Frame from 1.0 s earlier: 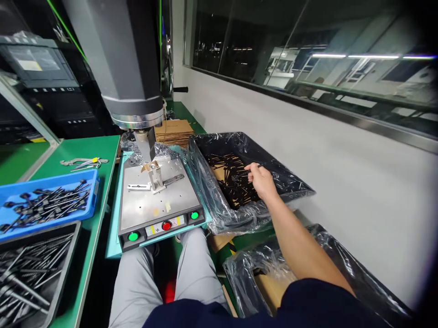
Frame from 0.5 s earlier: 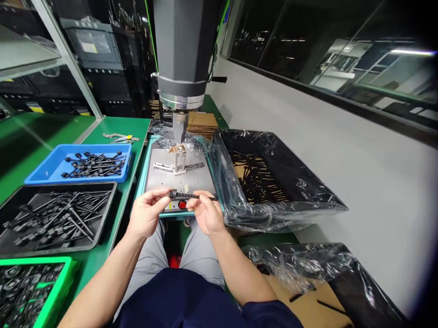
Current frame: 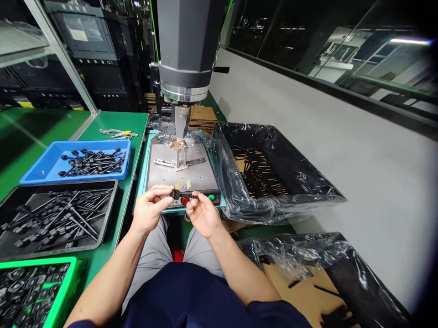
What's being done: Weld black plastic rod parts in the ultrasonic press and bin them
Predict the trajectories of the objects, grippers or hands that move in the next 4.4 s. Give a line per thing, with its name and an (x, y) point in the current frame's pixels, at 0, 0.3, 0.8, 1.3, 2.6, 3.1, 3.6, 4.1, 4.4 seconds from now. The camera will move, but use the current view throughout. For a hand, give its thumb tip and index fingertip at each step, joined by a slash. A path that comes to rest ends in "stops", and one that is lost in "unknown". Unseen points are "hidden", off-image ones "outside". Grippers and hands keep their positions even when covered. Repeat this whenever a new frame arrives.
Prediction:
black plastic rod with square head: (183, 195) (184, 197) (188, 192) (188, 181) (181, 150) stops
clear plastic film sheet: (183, 138) (183, 138) (183, 138) (183, 138) (183, 138) (189, 132) (196, 123) (222, 175) (198, 203)
left hand: (173, 200)/(170, 192) (174, 199)/(173, 194) (184, 195)/(179, 187) (188, 169)/(183, 166) (181, 143)/(180, 144) (179, 142)/(177, 140) (188, 156)/(187, 157) (177, 154)/(196, 159) (176, 162)/(181, 164)
right hand: (198, 193)/(195, 194) (194, 197)/(194, 197) (201, 197)/(198, 196) (193, 189)/(191, 186) unknown

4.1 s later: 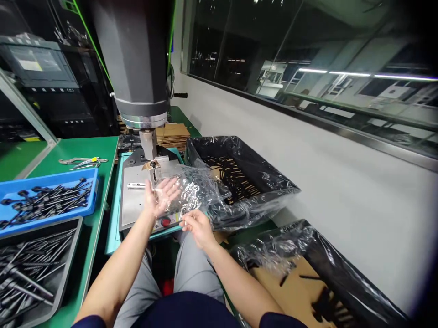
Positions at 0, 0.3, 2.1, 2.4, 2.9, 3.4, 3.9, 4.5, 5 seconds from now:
clear plastic film sheet: (190, 193) (173, 226) (156, 234) (161, 225) (165, 205) (163, 185) (155, 180) (158, 182) (159, 182)
left hand: (149, 178)/(170, 179) (149, 185)/(156, 186) unknown
right hand: (183, 216)/(187, 217) (172, 270)/(174, 264) (181, 206)/(177, 202) (172, 210)/(163, 206) (171, 178)/(176, 177) (165, 159)/(172, 159) (170, 152)/(177, 154) stops

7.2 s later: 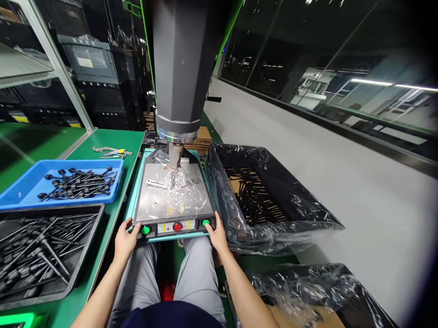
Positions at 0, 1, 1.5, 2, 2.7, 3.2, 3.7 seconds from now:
black plastic rod with square head: (175, 173) (175, 173) (175, 173) (173, 167) (157, 189) (122, 214) (75, 211)
clear plastic film sheet: (179, 185) (173, 190) (168, 198) (168, 190) (165, 197) (173, 189) (175, 190)
left hand: (139, 222)/(132, 217) (146, 187)/(149, 191) (168, 194)/(169, 194) (179, 167)/(178, 166) (161, 189)/(160, 186) (96, 214)/(99, 207) (50, 207)/(56, 206)
right hand: (207, 223)/(215, 211) (189, 209)/(189, 209) (194, 206)/(193, 206) (192, 200)/(191, 200) (189, 203)/(188, 203) (188, 214)/(191, 213) (189, 218)/(192, 213)

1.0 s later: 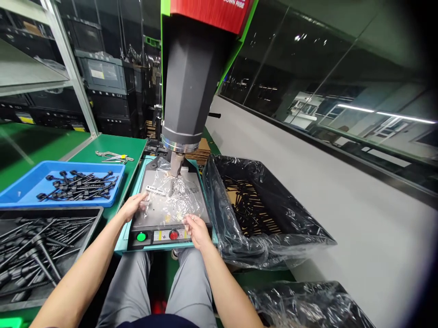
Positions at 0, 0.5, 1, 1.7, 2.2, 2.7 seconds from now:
black plastic rod with square head: (175, 181) (175, 181) (174, 175) (158, 194) (123, 216) (77, 211)
clear plastic film sheet: (172, 196) (168, 204) (169, 195) (166, 202) (173, 196) (175, 196)
left hand: (147, 192)/(149, 197) (167, 200)/(168, 200) (179, 175)/(178, 174) (162, 195)/(161, 192) (99, 214)/(101, 209) (56, 205)/(60, 204)
right hand: (187, 216)/(187, 216) (193, 213)/(191, 213) (191, 207)/(190, 207) (188, 210)/(187, 210) (185, 221)/(188, 221) (187, 225)/(190, 221)

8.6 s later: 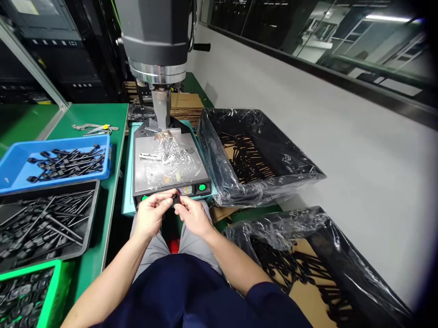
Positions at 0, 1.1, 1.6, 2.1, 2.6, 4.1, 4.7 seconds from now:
clear plastic film sheet: (172, 159) (166, 159) (161, 147) (169, 147) (177, 141) (167, 158) (168, 154)
black plastic rod with square head: (177, 200) (203, 214) (194, 230) (146, 187) (163, 140) (160, 143) (160, 143)
left hand: (172, 200)/(170, 196) (152, 155)/(141, 150) (152, 149)/(150, 148) (161, 131)/(161, 131) (151, 127)/(152, 126) (150, 165)/(148, 165) (149, 167)/(145, 165)
right hand: (176, 206)/(175, 210) (197, 200)/(192, 197) (177, 214)/(177, 216) (145, 166)/(144, 165) (166, 136)/(166, 133) (201, 159)/(192, 162) (207, 166)/(199, 168)

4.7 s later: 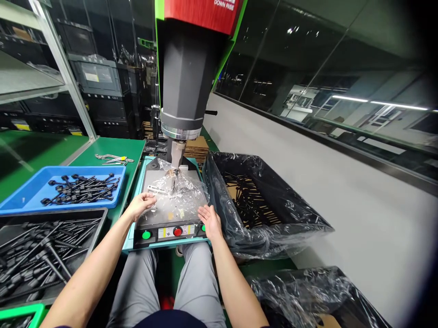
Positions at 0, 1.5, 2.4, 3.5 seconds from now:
left hand: (158, 200)/(154, 197) (145, 237)/(137, 227) (160, 202)/(161, 198) (161, 188)/(162, 180)
right hand: (212, 205)/(204, 206) (207, 232)/(215, 223) (202, 218)/(199, 214) (175, 172)/(176, 172)

